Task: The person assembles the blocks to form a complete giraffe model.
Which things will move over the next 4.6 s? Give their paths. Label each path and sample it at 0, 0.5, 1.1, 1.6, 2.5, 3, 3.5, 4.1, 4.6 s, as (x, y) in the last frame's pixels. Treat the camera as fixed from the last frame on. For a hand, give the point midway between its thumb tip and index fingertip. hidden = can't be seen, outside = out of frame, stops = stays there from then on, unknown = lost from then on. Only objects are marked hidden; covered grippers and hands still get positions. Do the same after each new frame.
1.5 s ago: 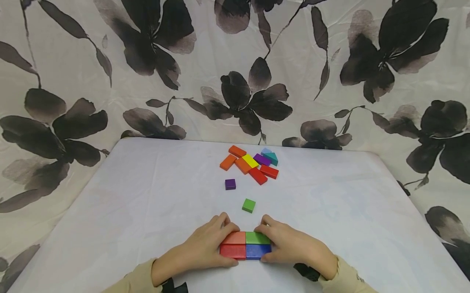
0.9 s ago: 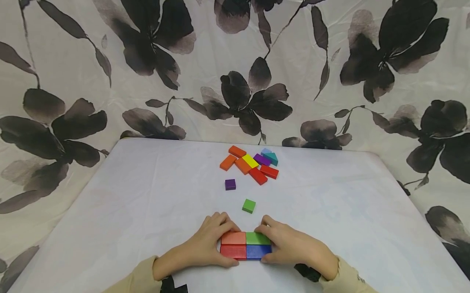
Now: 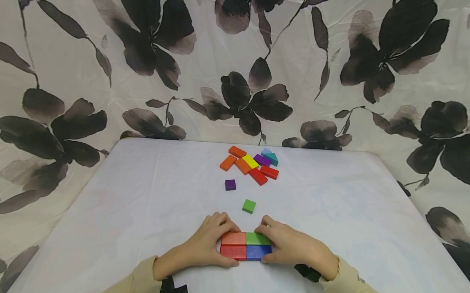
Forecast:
red rectangular block: (258, 176) (258, 176) (258, 176) (257, 177) (282, 203) (294, 228) (298, 263) (283, 290) (273, 288)
right hand: (248, 246) (249, 240) (254, 178) (253, 183) (274, 208) (286, 236) (289, 273) outside (263, 286)

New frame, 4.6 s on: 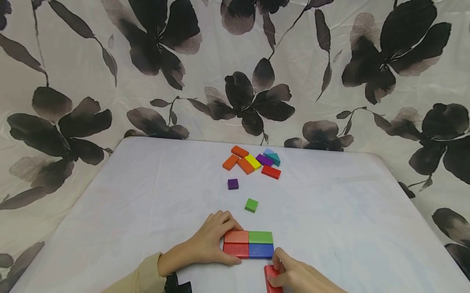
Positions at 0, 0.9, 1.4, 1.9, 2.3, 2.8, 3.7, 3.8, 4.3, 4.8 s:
right hand: (263, 278) (256, 283) (263, 265) (259, 276) stops

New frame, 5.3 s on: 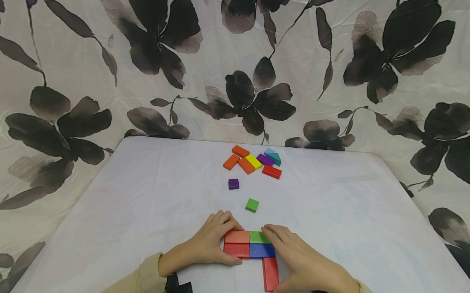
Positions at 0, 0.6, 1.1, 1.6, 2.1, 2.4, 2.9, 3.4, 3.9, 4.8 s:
orange rectangular block: (231, 162) (231, 162) (231, 162) (231, 162) (231, 162) (231, 162) (232, 161) (229, 166) (219, 174) (232, 262)
left hand: (237, 246) (238, 246) (237, 246) (238, 243) (232, 205) (226, 168) (227, 162) (223, 169) (215, 176) (231, 260)

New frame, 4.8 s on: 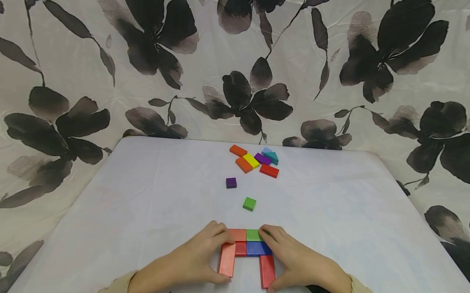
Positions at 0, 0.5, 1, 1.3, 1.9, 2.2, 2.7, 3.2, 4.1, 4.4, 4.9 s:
four-block rectangle (orange, green, red, blue): (247, 243) (247, 243) (247, 243) (247, 243) (247, 243) (247, 243) (247, 243) (247, 242) (247, 234) (247, 229) (247, 226)
red rectangular block: (267, 272) (267, 272) (267, 272) (267, 272) (267, 272) (267, 272) (267, 272) (267, 268) (266, 261) (266, 255) (266, 254)
orange rectangular block: (228, 260) (226, 276) (226, 273) (226, 272) (226, 272) (226, 272) (226, 272) (227, 271) (227, 262) (228, 256) (228, 253)
left hand: (227, 259) (225, 279) (223, 273) (224, 272) (230, 257) (231, 257) (231, 256) (231, 256) (230, 248) (230, 242) (231, 239)

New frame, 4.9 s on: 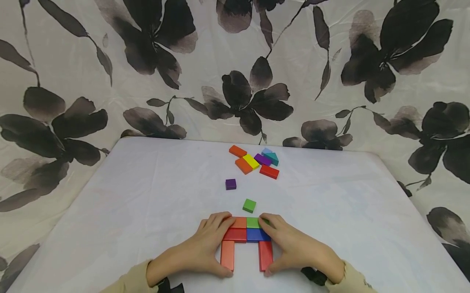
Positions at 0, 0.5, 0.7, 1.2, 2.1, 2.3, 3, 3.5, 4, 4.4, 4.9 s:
small green square block: (250, 206) (250, 206) (250, 206) (251, 205) (240, 209) (229, 220) (219, 289) (222, 287) (223, 282) stops
left hand: (230, 242) (230, 242) (234, 233) (247, 204) (237, 211) (228, 222) (220, 285) (212, 282) (215, 285) stops

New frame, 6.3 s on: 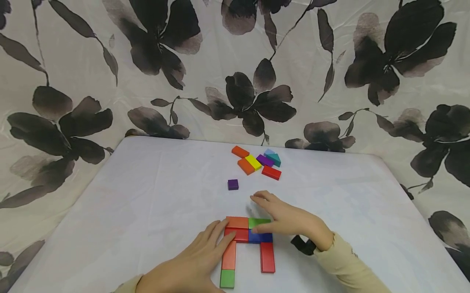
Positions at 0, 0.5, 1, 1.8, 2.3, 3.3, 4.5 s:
small purple square block: (233, 185) (233, 185) (234, 185) (259, 171) (275, 204) (270, 289) (269, 280)
right hand: (244, 212) (226, 185) (227, 183) (252, 174) (268, 207) (256, 291) (253, 263)

